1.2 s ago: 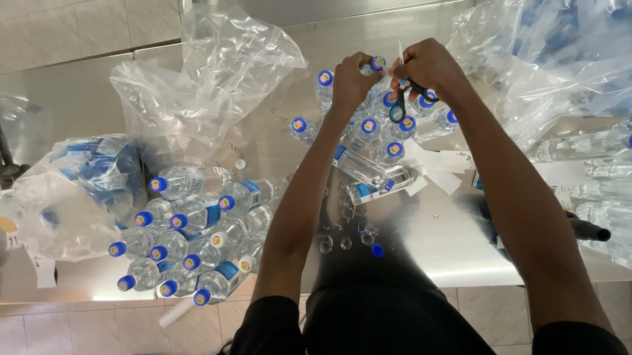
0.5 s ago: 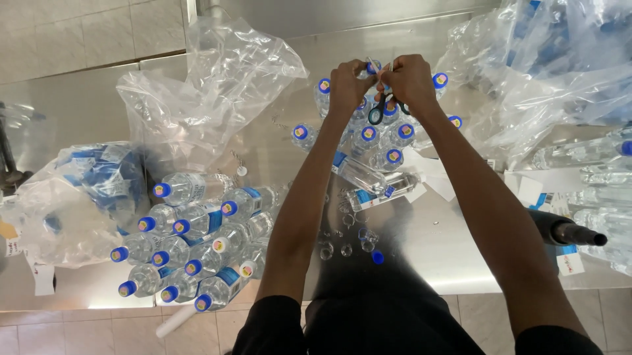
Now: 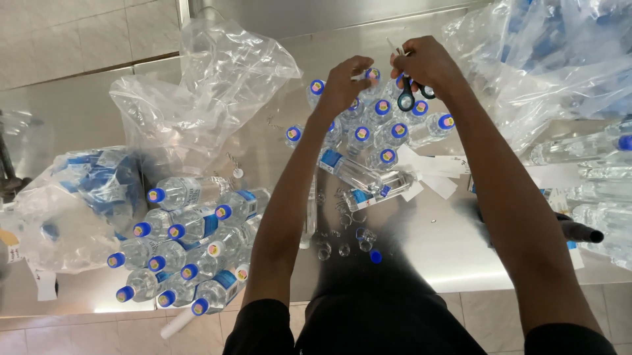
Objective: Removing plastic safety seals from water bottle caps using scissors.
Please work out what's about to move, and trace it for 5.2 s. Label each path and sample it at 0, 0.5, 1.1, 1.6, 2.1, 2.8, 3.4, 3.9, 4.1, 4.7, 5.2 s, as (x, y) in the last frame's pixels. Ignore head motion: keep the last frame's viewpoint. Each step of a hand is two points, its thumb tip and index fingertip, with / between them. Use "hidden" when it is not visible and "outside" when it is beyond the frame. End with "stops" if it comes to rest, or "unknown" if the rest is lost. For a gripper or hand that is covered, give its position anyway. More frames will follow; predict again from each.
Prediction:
black-handled scissors: (408, 81) (390, 88) (385, 83) (383, 88) (380, 91) (387, 99) (386, 74) (383, 72) (394, 81) (383, 129) (368, 127)
clear plastic cap seal: (372, 74) (369, 76) (371, 75) (367, 79) (361, 76) (352, 73) (352, 74) (331, 42) (317, 47) (312, 62) (308, 74)
left hand: (375, 80)/(373, 61) (366, 65)/(375, 68) (370, 59)/(375, 65) (377, 88)/(372, 72) (364, 81)/(369, 68) (372, 72)/(358, 70) (366, 71)/(362, 68) (333, 39)/(339, 44) (321, 47)/(321, 59) (356, 118)/(349, 86) (359, 109)/(351, 102)
right hand: (390, 59)/(397, 70) (375, 85)/(386, 85) (375, 73)/(379, 80) (375, 66)/(385, 78) (361, 83)/(381, 85) (368, 85)/(373, 90) (362, 76)/(367, 69) (365, 75)/(364, 68) (364, 70)/(379, 81) (367, 117)/(372, 118) (358, 107)/(363, 112)

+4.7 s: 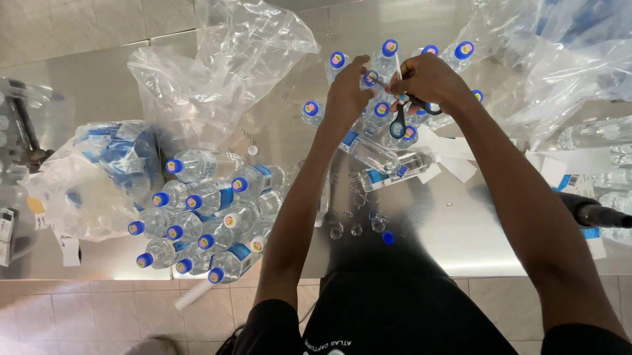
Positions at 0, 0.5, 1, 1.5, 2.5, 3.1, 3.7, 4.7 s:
black-handled scissors: (404, 104) (388, 100) (400, 88) (397, 75) (391, 90) (401, 95) (461, 213) (439, 260)
clear plastic cap seal: (332, 32) (327, 45) (327, 45) (327, 45) (327, 45) (327, 45) hidden hidden
clear plastic cap seal: (371, 78) (373, 81) (369, 80) (373, 84) (373, 77) (370, 83) (373, 182) (423, 241)
left hand: (375, 93)/(369, 59) (378, 83)/(371, 75) (375, 81)/(369, 75) (376, 84)/(372, 79) (365, 82)/(362, 91) (375, 83)/(373, 86) (383, 186)/(380, 173) (415, 267)/(416, 245)
right hand: (388, 90)/(393, 91) (379, 79)/(384, 84) (372, 82)/(388, 83) (378, 70)/(384, 78) (380, 76)/(379, 83) (381, 95)/(398, 101) (457, 198)/(453, 190) (435, 253)/(431, 244)

